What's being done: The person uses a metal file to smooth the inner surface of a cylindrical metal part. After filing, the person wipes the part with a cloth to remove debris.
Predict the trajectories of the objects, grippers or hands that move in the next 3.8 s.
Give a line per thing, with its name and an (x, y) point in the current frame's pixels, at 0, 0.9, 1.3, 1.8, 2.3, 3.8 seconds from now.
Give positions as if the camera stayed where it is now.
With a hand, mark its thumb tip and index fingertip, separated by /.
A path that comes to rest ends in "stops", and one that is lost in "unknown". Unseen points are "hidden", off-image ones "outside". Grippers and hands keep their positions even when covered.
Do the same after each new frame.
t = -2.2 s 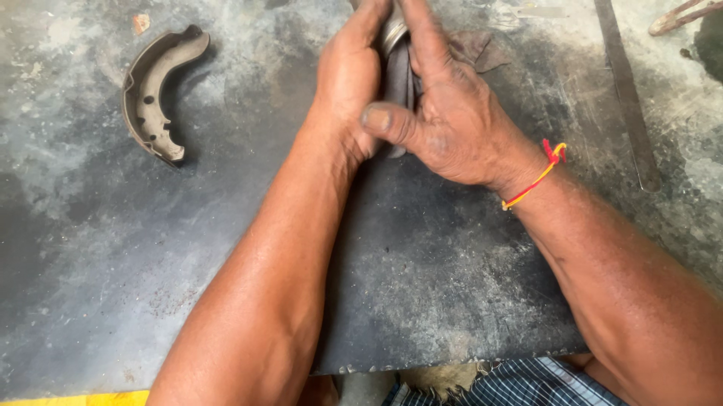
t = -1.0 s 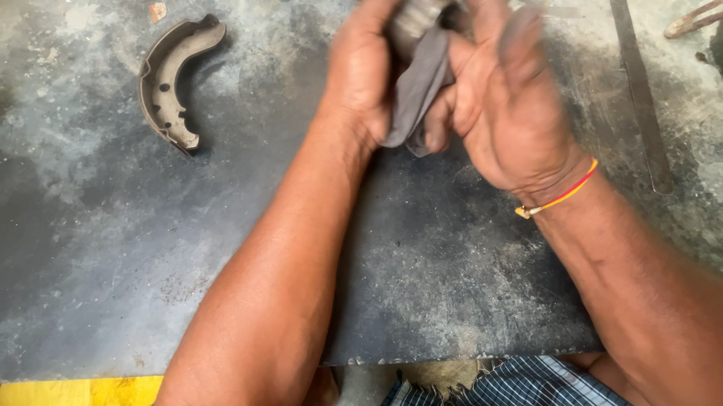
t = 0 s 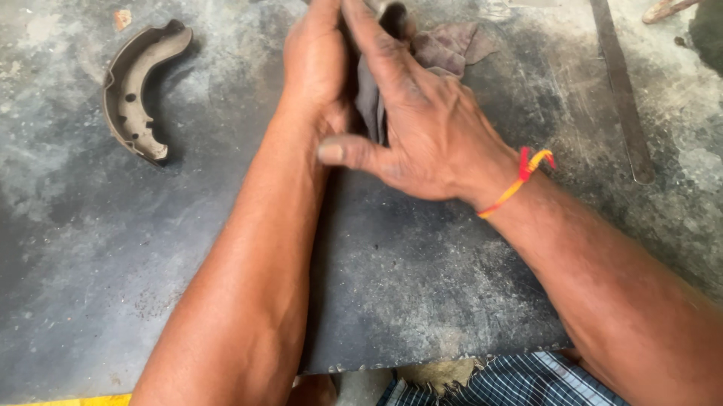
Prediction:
cylindrical metal part: (384, 18) (376, 30) (393, 27) (380, 22) (378, 14) (383, 23)
grey cloth rag: (378, 85) (381, 83) (388, 86) (363, 88) (385, 80) (383, 70)
left hand: outside outside/(390, 10) outside/(408, 13) outside/(380, 4) outside/(385, 4) outside/(395, 18)
right hand: (327, 153)/outside (341, 115)/outside (504, 17)/outside (326, 152)/outside (368, 102)/outside (366, 101)/outside

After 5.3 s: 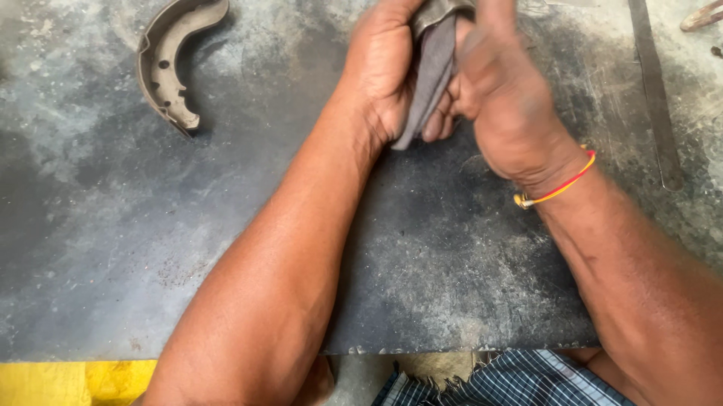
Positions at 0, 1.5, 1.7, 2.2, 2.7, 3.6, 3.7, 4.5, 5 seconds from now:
cylindrical metal part: (436, 11) (433, 16) (427, 9) (426, 15) (432, 16) (429, 14) (434, 15) (398, 16) (416, 7)
grey cloth rag: (432, 73) (430, 66) (427, 72) (434, 70) (439, 74) (426, 72) (430, 88) (424, 77) (442, 64)
left hand: outside/(464, 47) outside outside/(451, 15) outside/(445, 36) outside/(458, 5) outside/(445, 9) outside/(450, 9) outside outside
right hand: (462, 48)/outside (440, 88)/outside (443, 78)/outside (436, 69)/outside (466, 86)/(453, 7) (408, 92)/outside (447, 69)/outside (385, 138)/outside (413, 111)/outside

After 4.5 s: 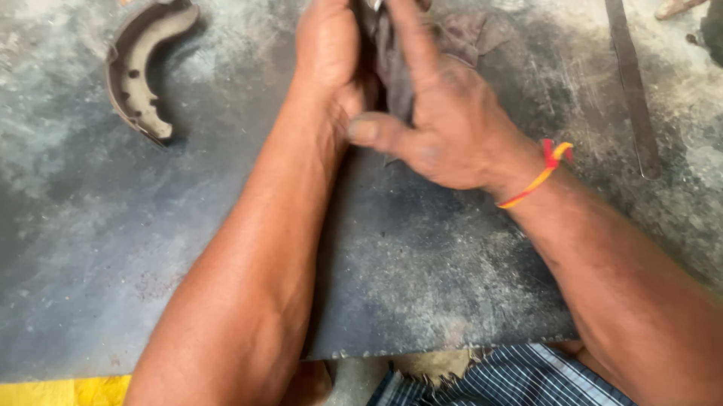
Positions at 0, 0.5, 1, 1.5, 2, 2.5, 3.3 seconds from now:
cylindrical metal part: (373, 9) outside outside outside outside outside outside
grey cloth rag: (396, 70) (412, 56) (487, 49) (429, 46) (411, 34) (415, 42) (412, 53)
right hand: (359, 133)/outside (385, 104)/outside outside (427, 19)/outside (398, 74)/outside (413, 57)/(416, 26) (393, 112)/(408, 110)

